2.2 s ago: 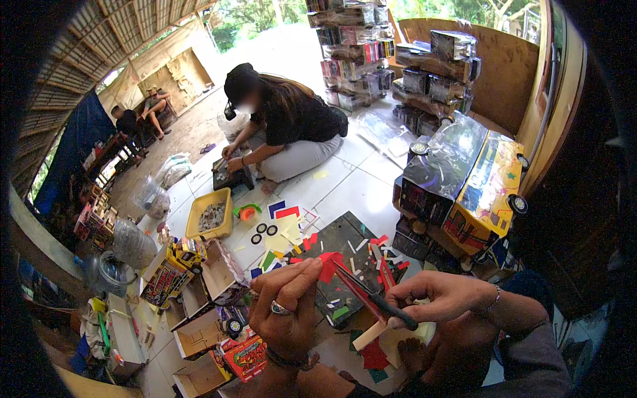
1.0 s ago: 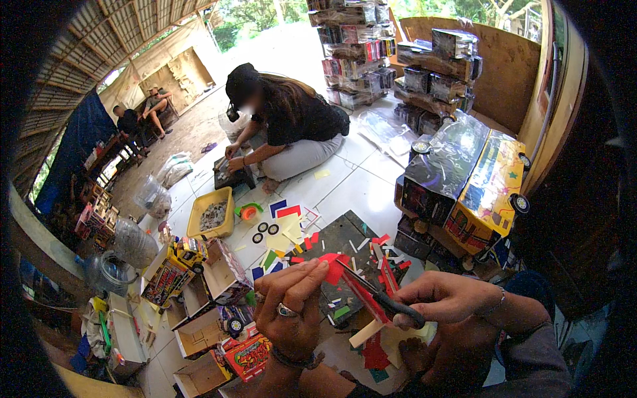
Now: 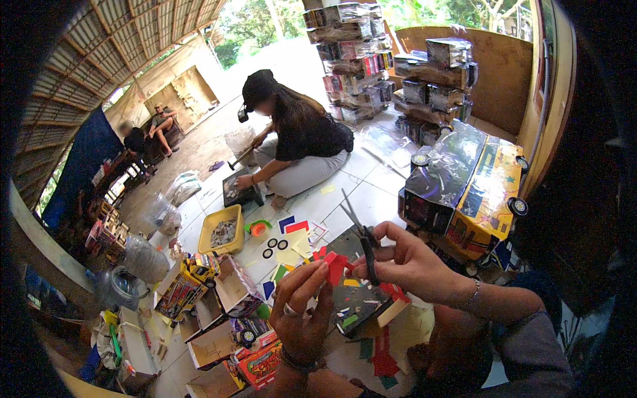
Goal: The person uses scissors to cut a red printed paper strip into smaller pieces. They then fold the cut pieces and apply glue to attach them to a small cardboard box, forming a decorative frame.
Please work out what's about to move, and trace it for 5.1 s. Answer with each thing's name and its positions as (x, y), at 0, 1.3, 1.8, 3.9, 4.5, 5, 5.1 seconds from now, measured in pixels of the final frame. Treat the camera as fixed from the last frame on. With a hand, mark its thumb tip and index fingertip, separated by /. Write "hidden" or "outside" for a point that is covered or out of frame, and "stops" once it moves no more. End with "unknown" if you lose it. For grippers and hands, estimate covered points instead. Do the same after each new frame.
black-handled scissors: (364, 239) (378, 269) (386, 247) (371, 281) (371, 267) (366, 282) (367, 282)
red BISMILLAH strip with wooden side sticks: (360, 277) (384, 294) (388, 291) (361, 284) (366, 290) (364, 304) (364, 305)
left hand: (325, 283)/(325, 269) (343, 284)/(342, 270) (350, 278)/(346, 264) (353, 297)/(342, 292) (352, 290)/(312, 248) (357, 295)/(310, 250) (357, 297)/(312, 252)
right hand: (366, 265)/(366, 242) (376, 286)/(381, 260) (381, 272)/(382, 259) (378, 299)/(383, 267) (375, 287)/(372, 264) (371, 301)/(363, 279) (370, 302)/(363, 281)

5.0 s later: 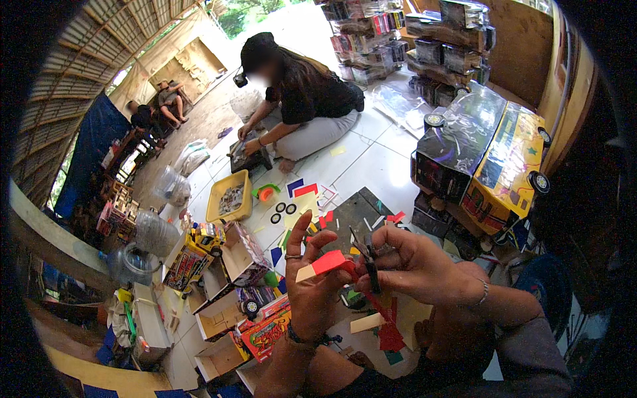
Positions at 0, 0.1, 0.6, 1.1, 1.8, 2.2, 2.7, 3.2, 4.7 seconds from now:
black-handled scissors: (366, 257) (367, 257) (383, 239) (387, 223) (374, 250) (368, 255) (346, 280) (344, 275) (351, 264)
red BISMILLAH strip with wooden side sticks: (362, 283) (362, 283) (376, 299) (379, 286) (364, 278) (328, 275) (325, 274) (330, 266) (334, 264)
left hand: (353, 274)/(306, 218) (352, 276)/(307, 220) (337, 272)/(328, 255) (330, 258)/(328, 251) (339, 267)/(354, 255) (300, 257)/(310, 240) (299, 267)/(313, 248) (310, 265)/(321, 239) (309, 256)/(322, 230)
right hand: (370, 279)/(363, 253) (370, 280)/(363, 255) (372, 281)/(361, 267) (376, 262)/(365, 252) (374, 274)/(367, 249) (373, 283)/(376, 252) (363, 313)/(370, 276) (359, 304)/(375, 271) (368, 294)/(388, 273)

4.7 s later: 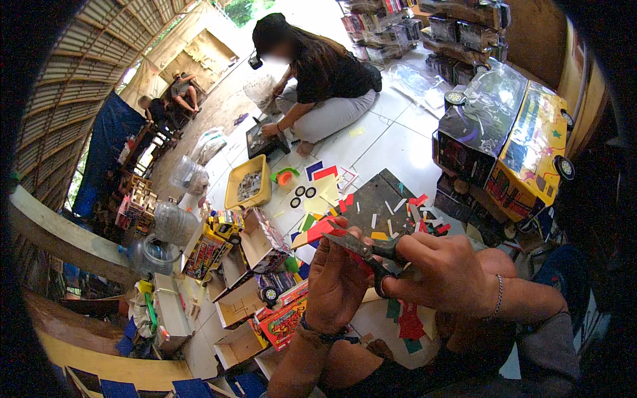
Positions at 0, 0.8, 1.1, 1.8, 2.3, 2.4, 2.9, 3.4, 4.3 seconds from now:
black-handled scissors: (370, 253) (377, 245) (389, 244) (384, 233) (370, 266) (370, 266) (374, 257) (372, 261) (385, 264)
red BISMILLAH strip with wooden side sticks: (352, 254) (357, 257) (360, 260) (362, 233) (369, 241) (369, 242) (371, 234) (367, 235) (375, 246)
left hand: (326, 245)/(340, 216) (327, 241)/(341, 213) (330, 235)/(349, 213) (317, 231)/(327, 219) (350, 242)/(347, 232) (351, 241)/(347, 230) (330, 236)/(338, 221) (337, 243)/(344, 232) (342, 246)/(331, 223)
right hand: (388, 285)/(410, 263) (400, 271)/(418, 255) (388, 270)/(399, 229) (390, 259)/(396, 220) (393, 270)/(388, 245) (393, 269)/(386, 246) (397, 259)/(392, 233) (401, 261)/(392, 240) (417, 253)/(399, 243)

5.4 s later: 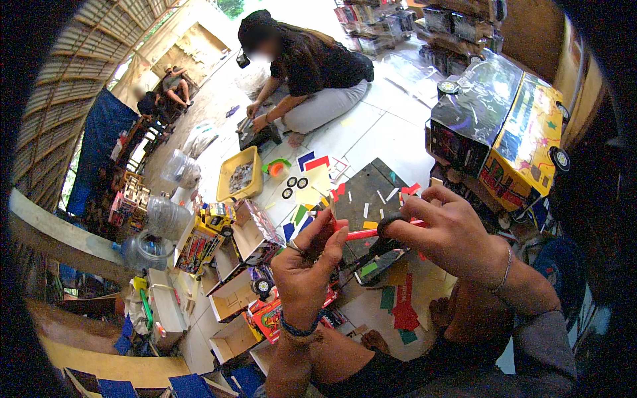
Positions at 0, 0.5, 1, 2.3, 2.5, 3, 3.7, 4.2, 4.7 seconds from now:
black-handled scissors: (374, 253) (390, 259) (408, 234) (383, 253) (385, 253) (411, 240) (413, 192) (425, 230) (427, 261)
red BISMILLAH strip with wooden side sticks: (366, 234) (360, 227) (342, 246) (355, 255) (354, 257) (344, 259) (374, 271) (387, 294) (374, 296)
left hand: (342, 233)/(325, 207) (326, 229)/(311, 204) (320, 228)/(307, 210) (329, 236)/(320, 210) (332, 237)/(321, 211) (323, 230)/(313, 205) (373, 246)/(369, 217) (376, 241)/(371, 213) (363, 236)/(367, 217)
right hand: (408, 240)/(388, 228) (406, 245)/(399, 226) (423, 257)/(424, 234) (400, 277)/(415, 260) (403, 276)/(420, 258) (409, 261)/(412, 229) (401, 222)/(415, 178) (403, 228)/(418, 198) (393, 234)/(421, 215)

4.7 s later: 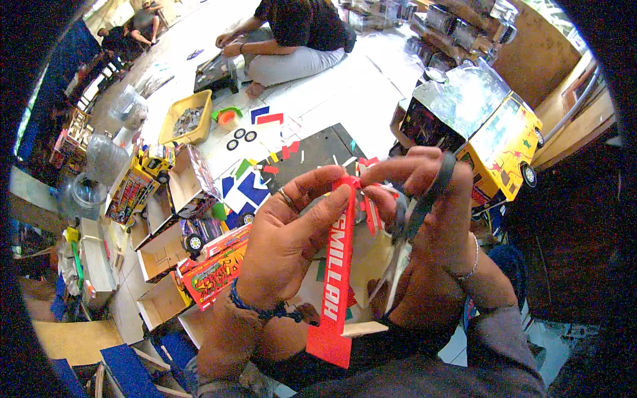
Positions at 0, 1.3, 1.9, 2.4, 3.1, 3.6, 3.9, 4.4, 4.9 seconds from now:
black-handled scissors: (406, 234) (385, 247) (419, 174) (412, 172) (409, 164) (410, 166) (409, 164) (400, 165) (391, 171)
red BISMILLAH strip with wooden side sticks: (337, 267) (341, 260) (336, 252) (327, 251) (323, 233) (332, 229) (332, 229) (329, 227) (324, 209)
left hand: (333, 193)/(338, 173) (337, 199)/(333, 171) (330, 199)/(326, 170) (329, 202)/(324, 171) (322, 190)/(323, 164) (332, 200)/(328, 168) (333, 201)/(330, 166) (332, 200)/(328, 167) (332, 198)/(327, 171)
right hand: (367, 197)/(410, 180) (370, 209)/(384, 203) (364, 191)/(401, 150) (366, 208)/(387, 151) (370, 196)/(392, 161) (372, 197)/(398, 159) (370, 196)/(397, 155) (366, 199)/(392, 152) (354, 210)/(378, 159)

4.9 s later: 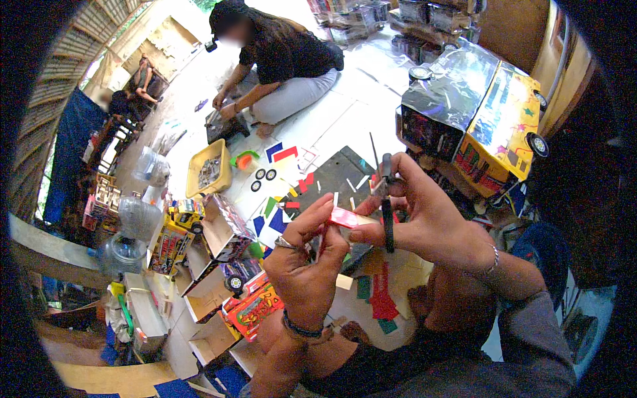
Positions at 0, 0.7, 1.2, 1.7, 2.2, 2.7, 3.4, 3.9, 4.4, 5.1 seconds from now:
black-handled scissors: (384, 191) (394, 194) (430, 168) (433, 166) (386, 193) (350, 210) (343, 207) (345, 204) (394, 151) (387, 194)
red BISMILLAH strip with wooden side sticks: (330, 239) (318, 240) (335, 264) (345, 282) (324, 245) (333, 231) (337, 231) (336, 232) (340, 253) (291, 239)
left hand: (336, 227)/(326, 205) (341, 232)/(310, 206) (337, 226)/(322, 197) (337, 240)/(343, 210) (322, 218)/(302, 195) (315, 224)/(281, 208) (316, 230)/(277, 212) (310, 225)/(275, 214) (294, 220)/(286, 189) (235, 213)/(242, 187)
right hand: (356, 234)/(371, 182) (362, 239)/(373, 191) (379, 206)/(397, 166) (385, 218)/(394, 171) (375, 213)/(391, 184) (373, 226)/(377, 200) (377, 215)/(381, 197) (366, 211)/(382, 194) (362, 181)/(370, 150) (370, 240)/(355, 198)

